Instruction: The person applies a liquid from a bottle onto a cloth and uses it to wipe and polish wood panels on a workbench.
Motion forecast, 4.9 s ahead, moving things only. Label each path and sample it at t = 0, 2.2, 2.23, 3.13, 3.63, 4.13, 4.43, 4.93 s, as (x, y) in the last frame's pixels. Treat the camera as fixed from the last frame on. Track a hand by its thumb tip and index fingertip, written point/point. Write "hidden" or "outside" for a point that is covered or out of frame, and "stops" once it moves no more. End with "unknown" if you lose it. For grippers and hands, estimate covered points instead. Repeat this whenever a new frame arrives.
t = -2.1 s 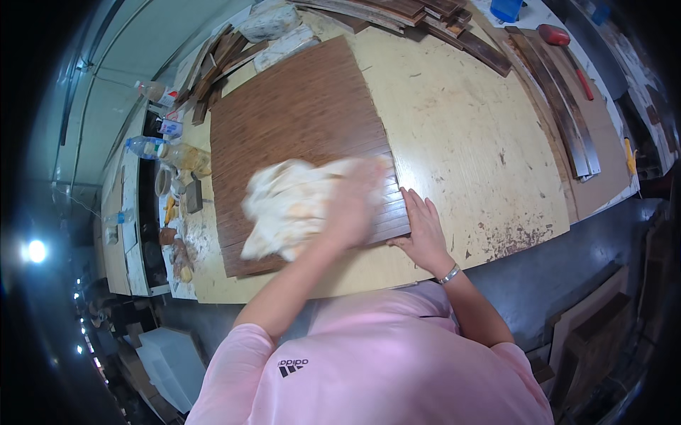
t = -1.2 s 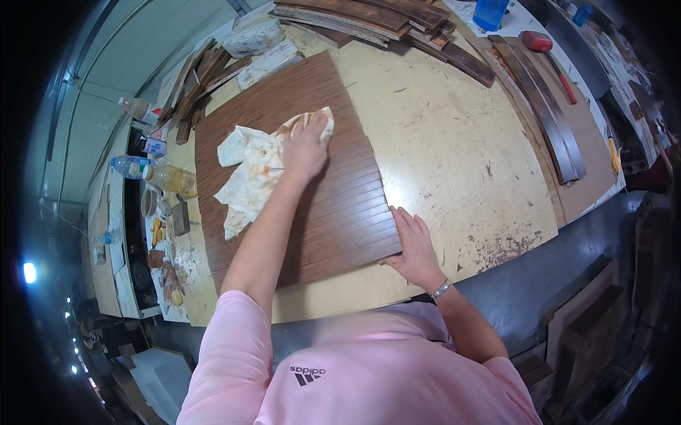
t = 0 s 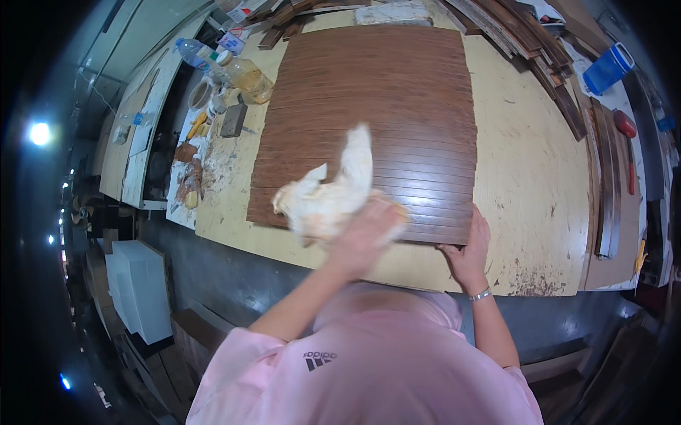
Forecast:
stained white cloth: (332, 197) (403, 177) (403, 177) (403, 177) (403, 177) (403, 177) (331, 153) (367, 143)
left hand: (384, 240)/(396, 216) outside outside/(560, 421) (463, 402)/(598, 343) (466, 389)/(603, 313) (408, 202)/(430, 142) (349, 182)/(361, 158) (413, 204)/(434, 184)
right hand: (437, 244)/(471, 204) (449, 216)/(462, 195) (448, 216)/(460, 195) (451, 214)/(464, 194) (457, 216)/(469, 196) (462, 218)/(469, 197) (471, 220)/(477, 195) (473, 219)/(478, 198)

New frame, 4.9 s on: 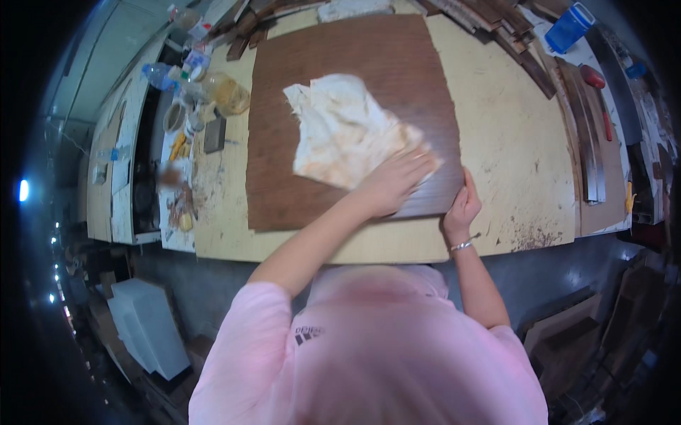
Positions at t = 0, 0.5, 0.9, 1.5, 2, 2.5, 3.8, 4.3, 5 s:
stained white cloth: (351, 133) (319, 174) (208, 197) (217, 186) (235, 170) (209, 169) (222, 168) stops
white-capped bottle of yellow liquid: (223, 91) (223, 91) (223, 91) (223, 91) (223, 91) (223, 91) (212, 90) (195, 113) (196, 98)
left hand: (405, 181)/(422, 159) (373, 211)/(383, 193) (236, 176)/(238, 163) (248, 156)/(257, 153) (220, 160)/(229, 148) (203, 163)/(199, 151) (212, 153)/(219, 144) (210, 155)/(211, 140) (212, 159)/(215, 142)
right hand: (463, 186)/(464, 165) (464, 184)/(462, 166) (459, 179)/(471, 160) (392, 156)/(409, 135) (251, 152)/(255, 143) (220, 134)/(220, 137) (213, 90)/(224, 73) (209, 133)/(204, 127) (216, 122)/(217, 120)

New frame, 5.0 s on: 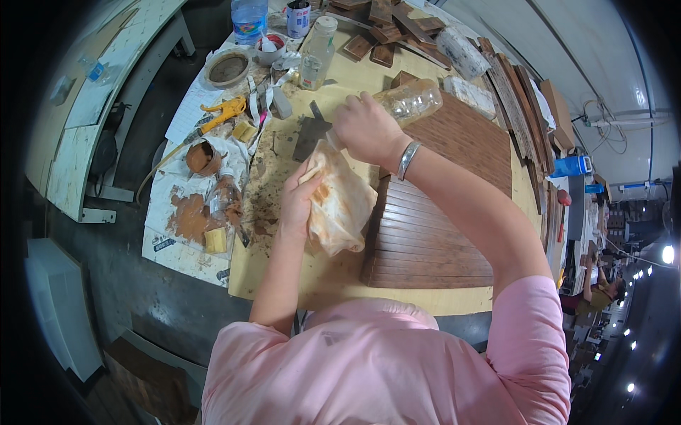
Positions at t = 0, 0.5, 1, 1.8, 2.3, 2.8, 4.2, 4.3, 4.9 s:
stained white cloth: (338, 200) (334, 205) (339, 205) (372, 198) (398, 175) (336, 143) (380, 150) (399, 170) (348, 193)
white-capped bottle of yellow liquid: (394, 108) (385, 115) (370, 106) (354, 104) stops
left hand: (322, 176)/(323, 152) (315, 179)/(318, 156) (378, 217)/(397, 197) (404, 217)/(416, 202) (428, 213)/(433, 199) (403, 153)/(383, 140) (385, 192)/(406, 191) (414, 207)/(431, 205) (372, 228)/(385, 216)
right hand: (352, 135)/(352, 132) (345, 143)/(344, 139) (367, 97)/(372, 88) (489, 228)/(500, 216) stops

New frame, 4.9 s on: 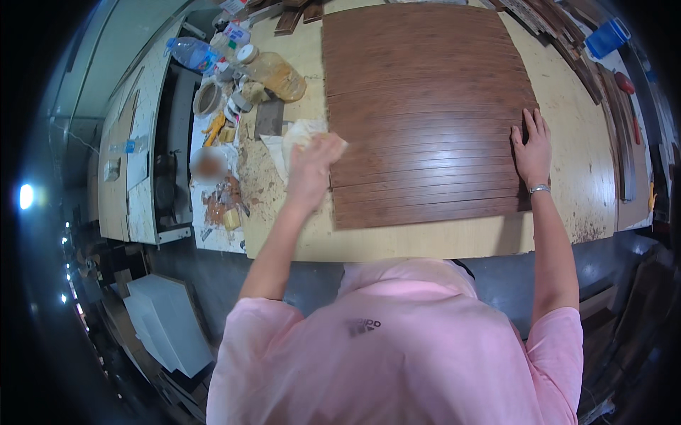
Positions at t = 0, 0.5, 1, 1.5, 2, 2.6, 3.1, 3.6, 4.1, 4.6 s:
stained white cloth: (296, 147) (305, 162) (302, 162) (366, 227) (337, 228) (370, 211) (350, 209) (367, 198) (341, 212) (392, 259)
left hand: (337, 170)/(351, 153) (356, 185)/(366, 164) (284, 152)/(288, 145) (393, 216)/(389, 188) (372, 208)/(371, 188) (403, 176)/(403, 160) (373, 163)/(368, 151) (339, 201)/(331, 191) (296, 192)/(290, 185) (336, 247)/(339, 239)
right hand: (516, 128)/(526, 111) (514, 128)/(525, 111) (511, 124)/(523, 106) (481, 225)/(479, 171) unknown

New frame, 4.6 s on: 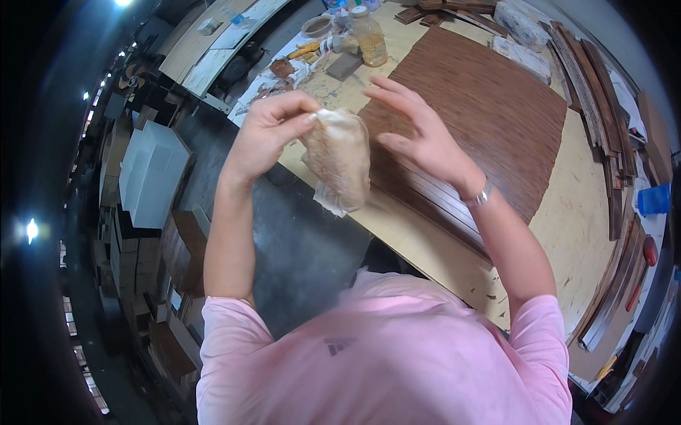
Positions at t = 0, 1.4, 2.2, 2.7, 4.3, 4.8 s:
stained white cloth: (338, 159) (325, 121) (344, 122) (341, 122) (372, 124) (365, 124)
white-capped bottle of yellow liquid: (368, 38) (363, 37) (385, 40) (382, 47) stops
left hand: (312, 118)/(318, 119) (301, 97)/(307, 89) (326, 90)/(339, 87) (321, 93)/(335, 90) (374, 161)/(381, 150) (372, 164)/(385, 145)
right hand: (384, 141)/(372, 103) (351, 33)/(360, 27) (361, 75)/(365, 73) (356, 80)/(362, 79) (525, 179)/(543, 161) (453, 247)/(484, 194)

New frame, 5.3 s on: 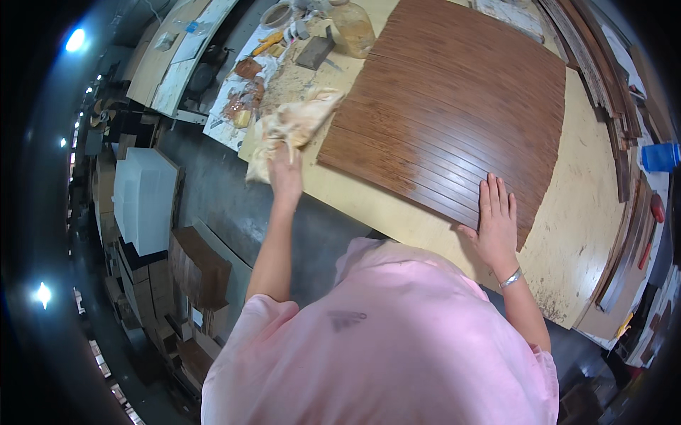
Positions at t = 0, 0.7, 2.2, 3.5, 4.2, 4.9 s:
stained white cloth: (289, 127) (362, 126) (480, 58) (490, 23) (471, 63) (512, 20)
left hand: (308, 155)/(300, 141) (414, 150)/(416, 125) (502, 123)/(510, 106) (472, 35)/(467, 23) (493, 135)/(503, 119) (524, 38)/(518, 36)
right hand: (463, 229)/(488, 181) (465, 231)/(489, 182) (526, 184)/(555, 167) (532, 166)/(549, 153) (533, 170)/(548, 155) (577, 81)/(564, 72)

